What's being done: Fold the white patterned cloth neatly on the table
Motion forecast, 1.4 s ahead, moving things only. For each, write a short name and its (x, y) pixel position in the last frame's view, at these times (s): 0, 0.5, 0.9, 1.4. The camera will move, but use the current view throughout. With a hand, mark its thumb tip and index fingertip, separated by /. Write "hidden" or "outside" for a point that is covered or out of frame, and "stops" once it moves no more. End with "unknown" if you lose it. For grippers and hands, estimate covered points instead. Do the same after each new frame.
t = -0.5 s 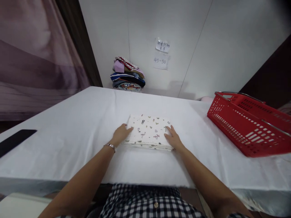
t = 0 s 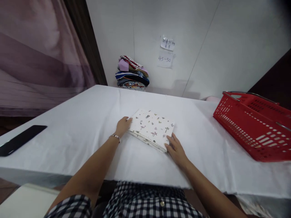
left hand: (131, 118)/(129, 118) (127, 124)/(126, 121) (132, 128)/(134, 126) (134, 132)/(138, 130)
right hand: (166, 144)/(167, 136) (151, 150)/(149, 138) (154, 142)/(151, 140) (151, 140)/(150, 141)

